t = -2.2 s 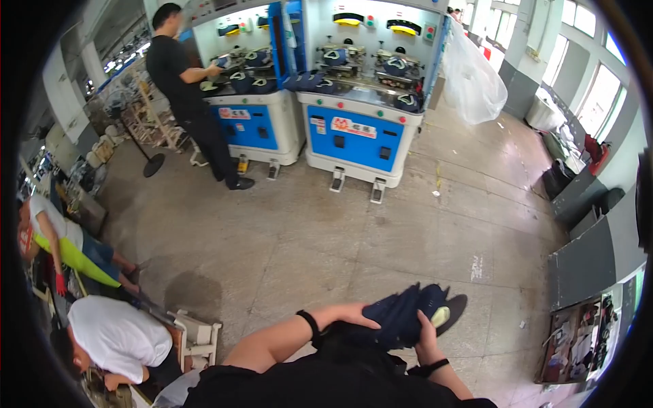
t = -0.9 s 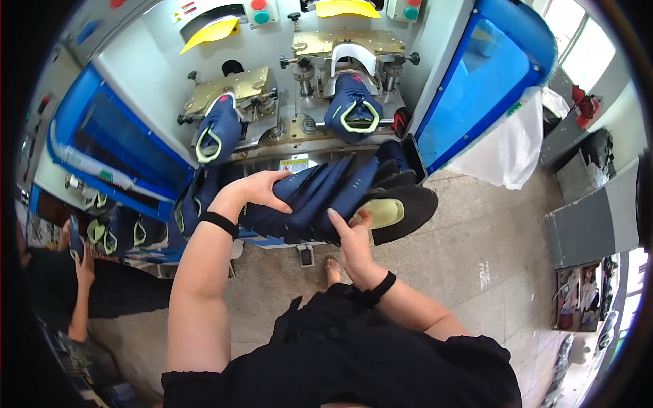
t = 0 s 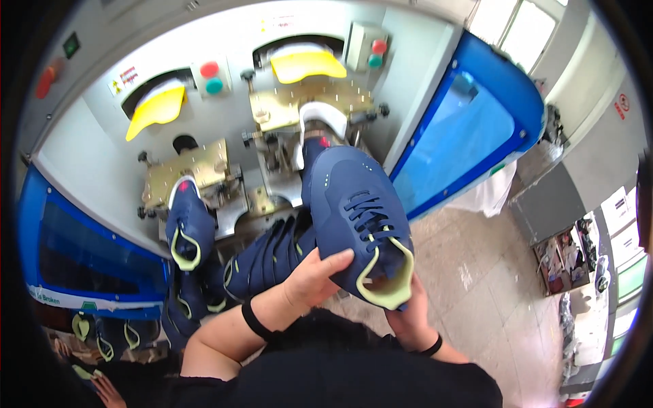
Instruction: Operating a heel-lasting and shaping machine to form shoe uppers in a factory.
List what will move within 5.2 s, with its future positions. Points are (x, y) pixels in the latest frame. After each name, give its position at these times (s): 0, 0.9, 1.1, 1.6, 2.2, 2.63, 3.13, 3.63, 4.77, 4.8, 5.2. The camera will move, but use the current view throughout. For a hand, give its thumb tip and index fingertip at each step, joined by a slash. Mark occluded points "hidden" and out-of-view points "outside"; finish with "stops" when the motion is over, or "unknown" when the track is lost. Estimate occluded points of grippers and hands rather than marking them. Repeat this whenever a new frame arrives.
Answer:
navy shoe upper with lime lining: (359, 219) (298, 53) (304, 53) stops
navy shoe upper with lime lining: hidden hidden hidden hidden hidden (357, 234) (288, 221) (153, 148) (157, 98) stops
navy shoe upper with lime lining: (318, 151) (318, 151) (318, 151) (318, 151) (318, 151) (318, 151) (318, 151) (318, 151) (318, 151) (318, 151) (340, 169)
left hand: (348, 256)/(366, 241) (187, 298)/(203, 287) (183, 308)/(198, 292) (231, 272)/(251, 263) (260, 279)/(276, 274) (323, 299)/(335, 274) (266, 259)/(283, 239) (139, 283)/(156, 258) (199, 279)/(219, 275) (204, 277)/(223, 274) (264, 267)/(279, 269)
right hand: (401, 271)/(393, 255) (327, 52)/(345, 38) (366, 79)/(366, 68) (336, 224)/(344, 209) (346, 262)/(349, 257) (367, 247)/(370, 247) (348, 264)/(331, 256) (173, 199)/(172, 177) (342, 168)/(348, 174) (347, 183)/(357, 190) (339, 185)/(359, 179)

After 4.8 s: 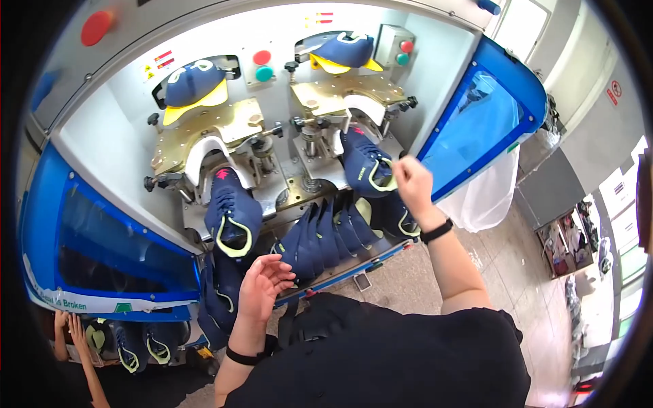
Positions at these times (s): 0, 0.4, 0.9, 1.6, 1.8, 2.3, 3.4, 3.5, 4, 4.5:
navy shoe upper with lime lining: (366, 163) (389, 151) (230, 302) (200, 291) (196, 285) (210, 284) (189, 273) (189, 273) (198, 278) hidden
navy shoe upper with lime lining: (233, 213) (233, 213) (233, 213) (233, 213) (233, 213) (233, 213) (233, 213) (235, 211) (231, 211) (183, 275)
left hand: (258, 262)/(277, 257) (324, 244)/(335, 246) (281, 303)/(277, 295) (213, 307)/(203, 302) (190, 311)/(201, 294) (186, 307)/(207, 296) (198, 316)/(184, 315) (219, 295)/(202, 285) (209, 295)/(196, 284) (217, 307)/(198, 296)
right hand: (392, 164)/(399, 171) (396, 163)/(412, 157) (260, 321)/(265, 285) (201, 302)/(195, 283) (199, 294)/(195, 277) (277, 307)/(280, 301) (255, 278)/(247, 263) (257, 267)/(250, 249) (241, 250)/(243, 235) (180, 297)/(181, 266)

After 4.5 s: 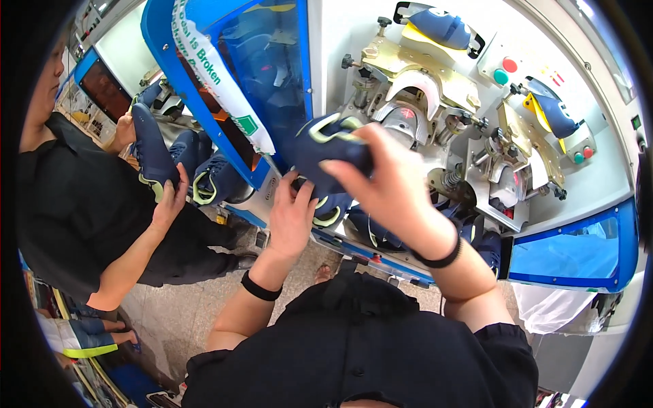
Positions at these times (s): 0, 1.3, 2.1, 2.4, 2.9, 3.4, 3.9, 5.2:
navy shoe upper with lime lining: (441, 28) (441, 28) (441, 28) (441, 28) (441, 28) (415, 42) (394, 145) (394, 136)
navy shoe upper with lime lining: (332, 151) (295, 181) (324, 166) (312, 167) stops
left hand: (312, 201)/(310, 178) (303, 210)/(267, 183) (346, 200)/(345, 188) (383, 194)/(382, 185) (372, 209)/(371, 205) (374, 185)/(382, 184) (360, 165)/(386, 175) (361, 158)/(380, 162)
right hand: (330, 166)/(358, 142) (331, 172)/(342, 171) (568, 112)/(575, 116) (538, 121)/(544, 115) (507, 51)/(510, 49) (426, 59)/(435, 57) (370, 189)/(384, 172) (370, 159)/(387, 133)

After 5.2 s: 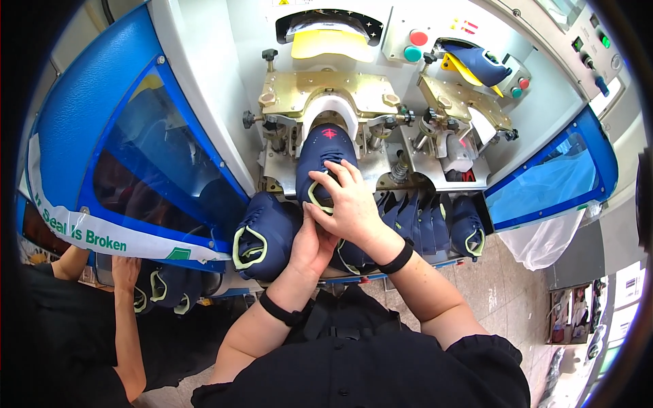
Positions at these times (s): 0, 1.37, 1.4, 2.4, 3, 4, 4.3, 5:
stack of navy shoe uppers: (408, 224) (408, 224) (408, 224) (408, 224) (408, 224) (390, 236) (391, 230) (369, 236)
navy shoe upper with lime lining: hidden (447, 218) (445, 218) (381, 137) (325, 31) stops
left hand: (303, 204)/(323, 197) (314, 227)/(337, 241) (325, 232)/(346, 250) (336, 217)/(358, 186) (285, 268)/(299, 242) (350, 270)/(339, 259) (382, 238)/(356, 213) (444, 348)/(405, 262)
right hand: (312, 205)/(317, 172) (437, 233)/(446, 223) (443, 234)/(450, 228) (422, 214)/(435, 192) (354, 61)/(369, 41) (440, 224)/(436, 224) (388, 229)/(407, 221) (463, 288)/(461, 267)

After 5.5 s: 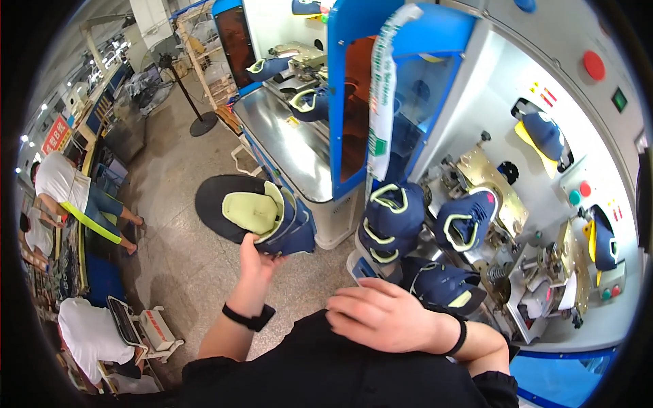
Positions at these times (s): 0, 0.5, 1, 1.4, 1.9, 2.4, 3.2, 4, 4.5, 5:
navy shoe upper with lime lining: (603, 241) (603, 241) (603, 241) (603, 241) (603, 241) (592, 271) (537, 311) (534, 308) stops
small stack of navy shoe uppers: (257, 214) (287, 139) (293, 150) stops
navy shoe upper with lime lining: hidden hidden hidden (451, 294) (447, 311) (464, 340) (465, 359) (468, 364) (467, 366) (461, 359)
left hand: (256, 233)/(270, 227) (259, 142)/(268, 157) (345, 261)/(336, 269) (445, 318)/(429, 319) (474, 255)/(481, 285) (514, 279)/(500, 296) (514, 316)/(510, 324) (514, 318)/(510, 325) (513, 319)/(509, 327) (506, 318)/(498, 330)
right hand: (349, 329)/(338, 314) (398, 305)/(401, 297) (474, 342)/(470, 343) (444, 292)/(437, 297) (495, 333)/(481, 330) (573, 286)/(584, 286) (519, 342)/(529, 341) (526, 314)/(537, 304) (524, 316)/(536, 304) (518, 311)/(533, 298)

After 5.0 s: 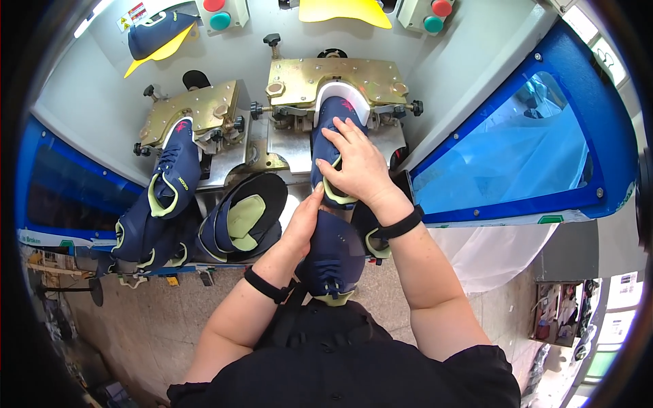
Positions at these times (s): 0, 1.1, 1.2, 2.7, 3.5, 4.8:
stack of navy shoe uppers: (243, 219) (243, 219) (243, 219) (278, 215) (280, 222) (249, 231)
navy shoe upper with lime lining: (338, 143) (338, 157) stops
navy shoe upper with lime lining: (333, 257) (302, 68) (318, 45) outside stops
left hand: (320, 182)/(334, 196) (182, 169)/(189, 159) (182, 173)/(188, 163) (249, 244)/(231, 235) (228, 239)/(214, 230) (175, 195)/(198, 193)
right hand: (323, 163)/(329, 131) (343, 164)/(349, 148) (350, 137)/(361, 118) (242, 227)/(245, 218) (310, 238)/(313, 237) (224, 260)/(226, 258)

